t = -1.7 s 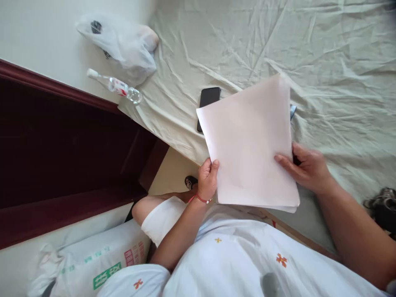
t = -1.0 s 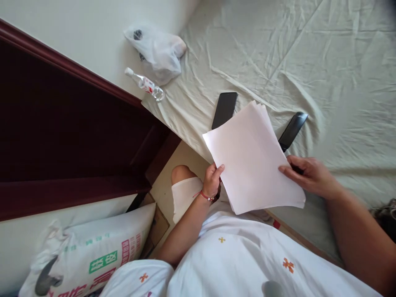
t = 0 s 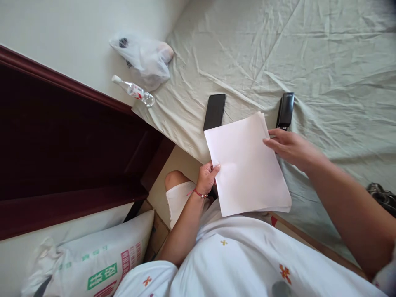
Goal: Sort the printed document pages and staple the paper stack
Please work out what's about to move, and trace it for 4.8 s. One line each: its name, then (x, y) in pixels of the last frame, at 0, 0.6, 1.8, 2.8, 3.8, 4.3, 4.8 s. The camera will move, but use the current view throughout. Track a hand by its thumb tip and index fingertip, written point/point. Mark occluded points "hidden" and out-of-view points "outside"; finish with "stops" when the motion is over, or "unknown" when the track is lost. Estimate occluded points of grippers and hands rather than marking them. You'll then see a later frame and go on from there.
stack of white printed pages: (247, 167) (244, 162) (244, 160) (248, 153) stops
right hand: (259, 139)/(260, 139) (261, 126)/(260, 132) (267, 143)/(264, 143) (251, 161)/(254, 141) (277, 131)/(277, 134) (275, 134)/(277, 139) (273, 136)/(273, 148)

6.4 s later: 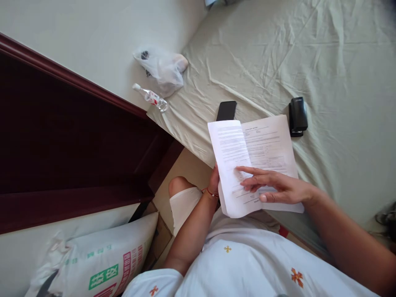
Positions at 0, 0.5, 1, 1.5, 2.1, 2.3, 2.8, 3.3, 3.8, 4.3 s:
left hand: (217, 161)/(237, 159) (229, 168)/(233, 154) (227, 169)/(231, 156) (227, 169)/(231, 154) (227, 169)/(231, 155) (228, 169)/(231, 155) (230, 171)/(232, 153) (232, 169)/(235, 163) (233, 170)/(235, 154) (230, 170)/(233, 155)
right hand: (260, 200)/(241, 186) (268, 161)/(262, 162) (292, 143)/(292, 139) (292, 144)/(290, 143) (285, 146)/(287, 151) (282, 146)/(284, 151) (285, 145)/(279, 152) (273, 205)/(251, 191) (264, 181)/(254, 177) (291, 144)/(289, 138)

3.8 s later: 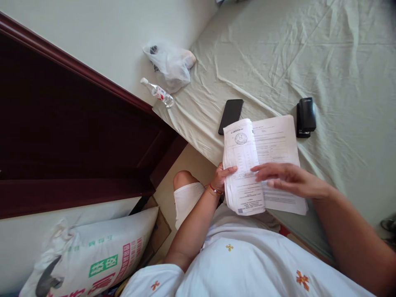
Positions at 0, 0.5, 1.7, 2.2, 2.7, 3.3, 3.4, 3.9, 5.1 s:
left hand: (237, 168)/(239, 153) (234, 168)/(237, 153) (234, 168)/(237, 153) (235, 168)/(238, 153) (237, 168)/(241, 161) (238, 168)/(242, 160) (238, 168)/(242, 161) (233, 164)/(242, 158) (238, 164)/(244, 162)
right hand: (268, 180)/(257, 175) (297, 144)/(295, 138) (288, 147)/(288, 151) (310, 153)/(283, 159) unknown

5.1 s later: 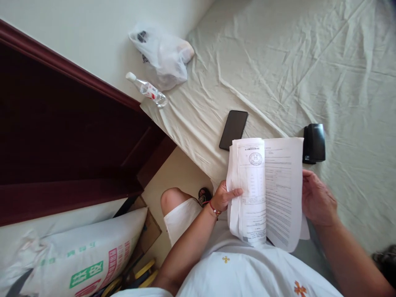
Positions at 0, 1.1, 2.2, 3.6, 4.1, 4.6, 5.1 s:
left hand: (244, 191)/(247, 183) (242, 186)/(243, 179) (244, 187)/(246, 181) (245, 186)/(251, 192) (248, 186)/(248, 187) (238, 199)/(237, 193) (250, 195)/(243, 184)
right hand: (309, 174)/(298, 172) (307, 177)/(303, 171) (313, 192)/(314, 181) (322, 238)/(334, 221) (303, 183)/(302, 173) (286, 181)/(289, 183) (291, 179)/(299, 188)

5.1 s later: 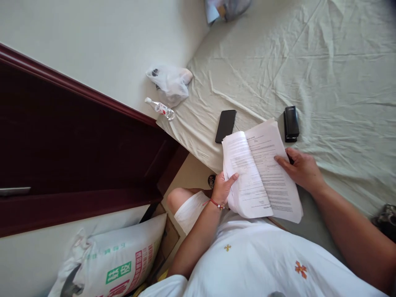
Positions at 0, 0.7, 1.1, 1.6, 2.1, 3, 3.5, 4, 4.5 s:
stack of white printed pages: (260, 172) (259, 172) (247, 174) (248, 175) (255, 173) (260, 171) stops
left hand: (239, 173)/(237, 168) (235, 172)/(226, 161) (236, 172)/(240, 172) (248, 173)/(248, 172) (242, 167)/(238, 173) (237, 169)/(232, 170) stops
right hand: (276, 156)/(285, 164) (294, 153)/(283, 153) (275, 178)/(260, 174) (267, 183)/(255, 179) (303, 154)/(289, 157) (286, 161)/(286, 157) (290, 163)/(286, 162) (285, 161)/(285, 160) (291, 161)/(283, 159)

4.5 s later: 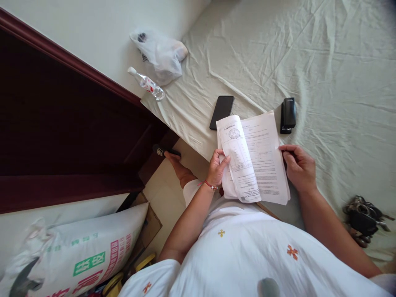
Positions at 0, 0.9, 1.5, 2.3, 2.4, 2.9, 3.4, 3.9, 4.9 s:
stack of white printed pages: (251, 158) (244, 160) (246, 159) (254, 157) (254, 156) (254, 158) (260, 158) (256, 159) (257, 168)
left hand: (231, 157)/(223, 156) (256, 156)/(252, 158) (255, 159)/(242, 161) (244, 157)/(234, 146) (241, 156)/(229, 141) (242, 155)/(232, 145) (240, 162)/(244, 161) (234, 154)/(231, 154) (236, 161)/(232, 160)
right hand: (283, 152)/(277, 150) (264, 167)/(256, 162) (280, 154)/(275, 154) (281, 151)/(282, 145) (280, 150)/(284, 144) (285, 149)/(287, 143) (298, 149)/(281, 153) (281, 152)/(281, 149) (241, 123)/(238, 121)

